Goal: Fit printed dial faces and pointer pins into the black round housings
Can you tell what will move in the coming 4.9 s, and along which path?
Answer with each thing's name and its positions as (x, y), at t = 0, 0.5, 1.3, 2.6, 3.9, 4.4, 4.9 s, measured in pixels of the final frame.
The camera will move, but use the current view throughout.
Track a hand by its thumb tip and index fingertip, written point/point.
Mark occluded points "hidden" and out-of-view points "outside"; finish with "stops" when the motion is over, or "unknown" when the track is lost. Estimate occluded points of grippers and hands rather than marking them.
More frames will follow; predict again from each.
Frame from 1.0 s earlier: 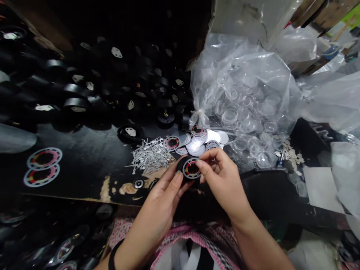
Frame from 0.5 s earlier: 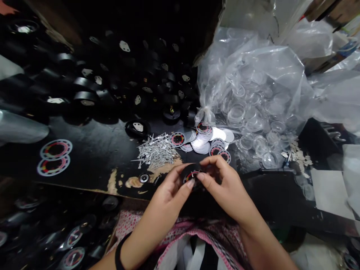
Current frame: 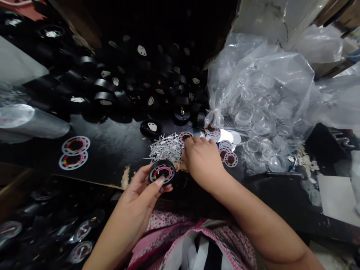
black round housing: (162, 172) (167, 161) (194, 162) (215, 175) (214, 174) (207, 173) (211, 176)
printed dial face: (162, 174) (167, 160) (194, 164) (215, 174) (214, 174) (207, 173) (211, 175)
white pointer pin: hidden hidden (195, 167) (214, 174) (214, 174) (207, 172) hidden
thin black rod tool: (283, 174) (283, 174) (283, 174) (273, 173) hidden (280, 178) hidden
left hand: (167, 175)/(164, 167) (168, 161)/(172, 158) (195, 166)/(195, 155) (208, 170)/(214, 171) (209, 170)/(216, 171) (204, 172)/(204, 166) (213, 176)/(217, 175)
right hand: (186, 148)/(186, 148) (189, 159)/(186, 161) (201, 167)/(200, 173) (283, 167)/(285, 167) unknown

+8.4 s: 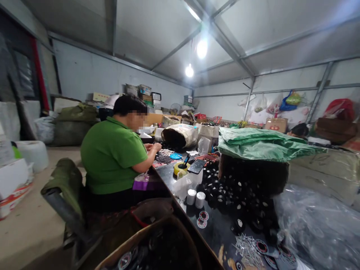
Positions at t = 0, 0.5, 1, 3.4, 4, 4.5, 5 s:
plastic bag of clear covers: (321, 225) (321, 225) (321, 225) (321, 225) (321, 225) (321, 225) (333, 232)

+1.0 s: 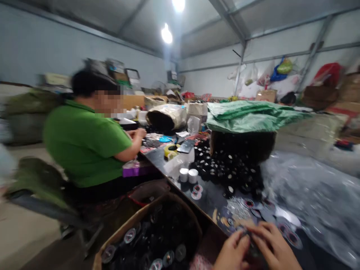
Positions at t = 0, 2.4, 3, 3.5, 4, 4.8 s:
plastic bag of clear covers: (315, 199) (315, 199) (315, 199) (315, 199) (293, 151) (305, 179)
left hand: (254, 232)/(254, 227) (254, 215)/(254, 204) (282, 230)/(287, 218) (259, 190)/(261, 188) (228, 147)/(225, 145) (231, 155)/(228, 154)
right hand: (256, 225)/(248, 228) (337, 251)/(330, 240) (295, 212)/(309, 209) (306, 180)/(309, 182) (281, 158)/(282, 156) (288, 171)/(289, 169)

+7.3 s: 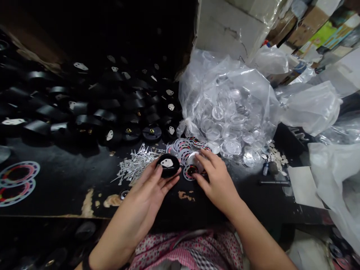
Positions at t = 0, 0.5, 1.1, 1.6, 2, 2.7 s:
black round housing: (167, 165) (161, 179) (158, 184) (166, 184) (168, 185) (125, 195)
printed dial face: (191, 172) (197, 160) (181, 179) (166, 185) (168, 186) (119, 196)
left hand: (163, 164)/(167, 160) (153, 169)/(161, 165) (147, 179)/(156, 171) (158, 185)/(161, 174) (159, 189)/(161, 174) (119, 193)/(124, 187)
right hand: (194, 174)/(194, 157) (200, 162)/(199, 163) (181, 173)/(182, 163) (171, 178)/(172, 178) (169, 178)/(178, 180) (163, 166)/(165, 167)

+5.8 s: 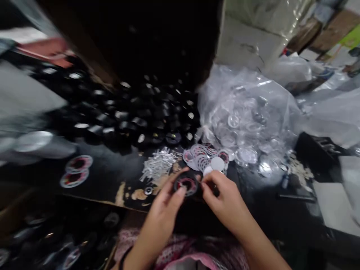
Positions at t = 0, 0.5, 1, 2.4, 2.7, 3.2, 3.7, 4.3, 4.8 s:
thin black rod tool: (297, 197) (297, 197) (297, 197) (297, 197) (297, 197) (297, 197) (297, 197) (209, 189) hidden
black round housing: (186, 184) (195, 182) (194, 185) (193, 174) (191, 175) (185, 189) (195, 192) (205, 192) (204, 192)
printed dial face: (186, 185) (195, 184) (195, 188) (193, 174) (191, 174) (185, 189) (195, 192) (205, 191) (204, 192)
white pointer pin: hidden (196, 186) (197, 191) (194, 175) (191, 175) (186, 191) (196, 193) (203, 190) (203, 192)
small bunch of white-backed dial discs: (215, 166) (215, 166) (215, 166) (213, 170) (217, 166) (214, 177) (216, 170) stops
left hand: (184, 182)/(185, 169) (195, 185)/(194, 173) (197, 191)/(195, 180) (193, 171)/(196, 167) (192, 170)/(193, 166) (188, 186)/(186, 180) (195, 190)/(196, 186) (202, 187)/(208, 185) (203, 190)/(206, 187)
right hand: (206, 184)/(205, 190) (201, 186)/(200, 192) (201, 190)/(202, 198) (208, 175)/(214, 156) (225, 175)/(225, 164) (220, 206)/(217, 187) (317, 195)/(313, 187) (220, 186)/(211, 197) (217, 195)/(212, 209)

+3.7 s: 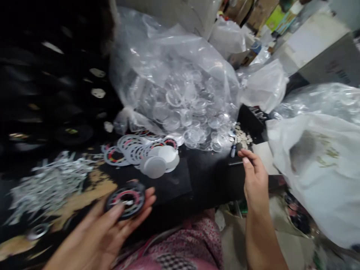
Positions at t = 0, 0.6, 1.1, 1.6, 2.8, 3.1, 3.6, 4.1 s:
thin black rod tool: (242, 163) (128, 199) hidden hidden (216, 161) hidden hidden hidden
black round housing: (125, 201) (138, 197) (139, 197) (137, 197) (125, 195) (121, 194) (124, 200) (113, 183)
printed dial face: (125, 202) (138, 197) (139, 197) (137, 197) (125, 197) (121, 196) (124, 200) (113, 183)
white pointer pin: (127, 202) (135, 197) (137, 197) hidden hidden hidden (125, 201) (113, 183)
clear round cover: hidden hidden hidden hidden hidden hidden (188, 140) (175, 151)
left hand: (122, 200)/(129, 192) (130, 194)/(144, 186) (133, 196)/(145, 188) (133, 197)/(144, 187) (118, 197)/(126, 184) (114, 197)/(123, 186) (127, 192)/(132, 187) (99, 184)/(123, 177)
right hand: (249, 159)/(247, 153) (136, 194)/(118, 218) (123, 214)/(105, 246) unknown

